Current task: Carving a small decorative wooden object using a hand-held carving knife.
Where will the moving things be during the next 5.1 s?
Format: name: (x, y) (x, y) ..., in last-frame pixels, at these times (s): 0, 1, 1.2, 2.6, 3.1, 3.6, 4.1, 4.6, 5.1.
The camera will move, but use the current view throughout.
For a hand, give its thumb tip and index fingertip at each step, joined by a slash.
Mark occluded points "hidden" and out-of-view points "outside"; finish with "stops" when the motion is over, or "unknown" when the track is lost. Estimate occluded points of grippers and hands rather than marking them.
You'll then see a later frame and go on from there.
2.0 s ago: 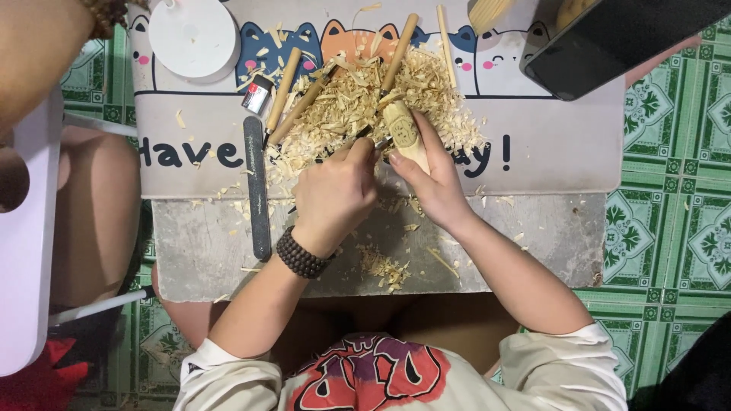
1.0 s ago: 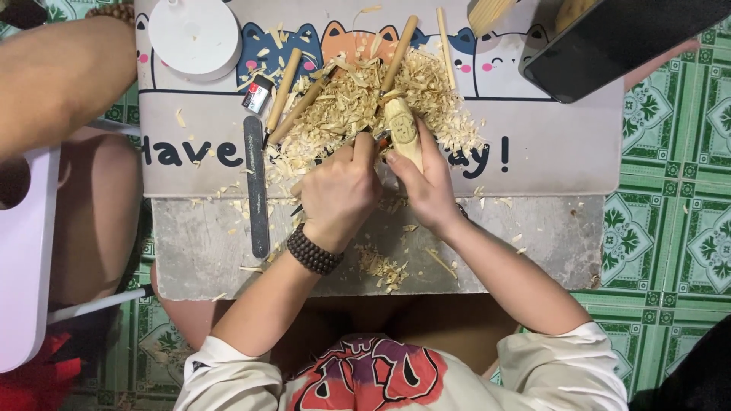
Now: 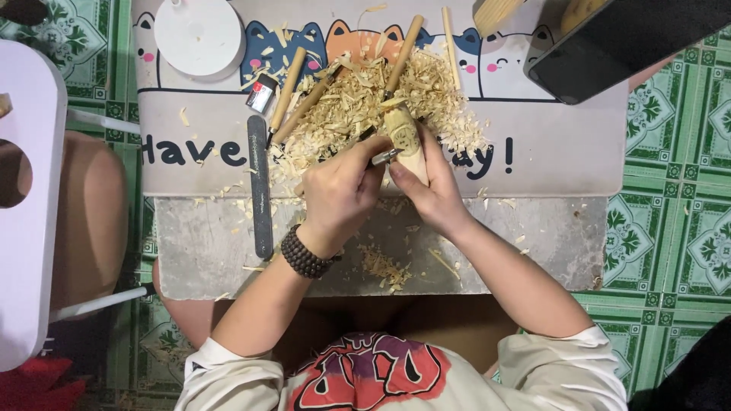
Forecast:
small carved wooden figure: (405, 139) (413, 139) (411, 134) (412, 138) (411, 138) (419, 128) (422, 129) (424, 131) (425, 141)
thin black carving knife: (383, 158) (388, 135) (395, 140) hidden hidden (396, 152) (397, 155) (397, 156) (389, 151)
left hand: (376, 160)/(386, 146) (383, 147)/(383, 128) (386, 153)/(389, 132) (381, 159)/(389, 137) (380, 155)/(388, 131) (391, 156)/(403, 181) (396, 159)/(398, 181) (396, 160)/(396, 177) (394, 177)/(390, 173)
right hand: (395, 164)/(405, 114) (416, 149)/(403, 118) (411, 153)/(400, 124) (395, 155)/(404, 116) (393, 155)/(398, 127) (402, 154)/(403, 115) (407, 151)/(405, 122) (401, 158)/(406, 125) (396, 164)/(413, 133)

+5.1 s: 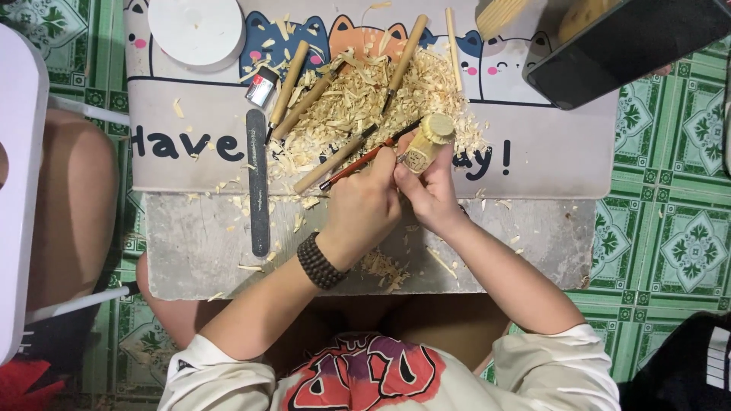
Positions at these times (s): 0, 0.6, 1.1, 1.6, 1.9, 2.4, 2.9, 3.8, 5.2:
thin black carving knife: (394, 153) (384, 147) (377, 156) (404, 158) (405, 157) (399, 159) (398, 144) (394, 150) (400, 151)
left hand: (396, 179)/(392, 175) (389, 153)/(388, 153) (391, 158)/(392, 149) (400, 168)/(405, 171) (400, 168)/(401, 172) (389, 178)/(394, 167) (385, 167)/(392, 150) (380, 175)/(386, 166) (401, 163)/(389, 163)
right hand: (397, 167)/(415, 136) (407, 166)/(424, 125) (397, 183)/(406, 136) (411, 173)/(417, 128) (407, 173)/(417, 130) (391, 180)/(428, 123) (394, 163)/(415, 125) (391, 170)/(417, 127) (416, 157)/(412, 125)

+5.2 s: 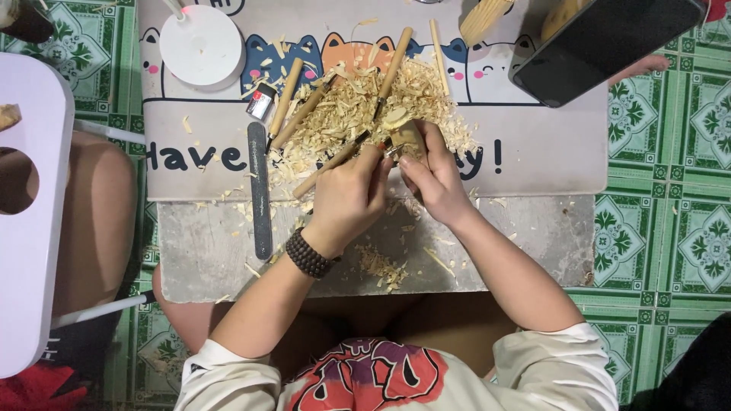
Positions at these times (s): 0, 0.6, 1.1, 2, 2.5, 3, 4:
small carved wooden figure: (405, 138) (406, 140) (406, 143) (403, 143) (410, 135) (409, 141) (446, 118)
thin black carving knife: (389, 152) (390, 153) (387, 152) (386, 155) (383, 143) (345, 129) (347, 172)
left hand: (391, 163)/(381, 164) (389, 162)/(378, 168) (390, 160)/(377, 170) (386, 163)/(374, 168) (375, 151)/(373, 160) (344, 132)/(363, 133) (342, 123)/(368, 121)
right hand: (405, 157)/(401, 127) (404, 157)/(401, 127) (396, 173)/(401, 128) (392, 163)/(402, 123) (390, 159)/(404, 121) (388, 165)/(401, 122) (424, 131)/(457, 98)

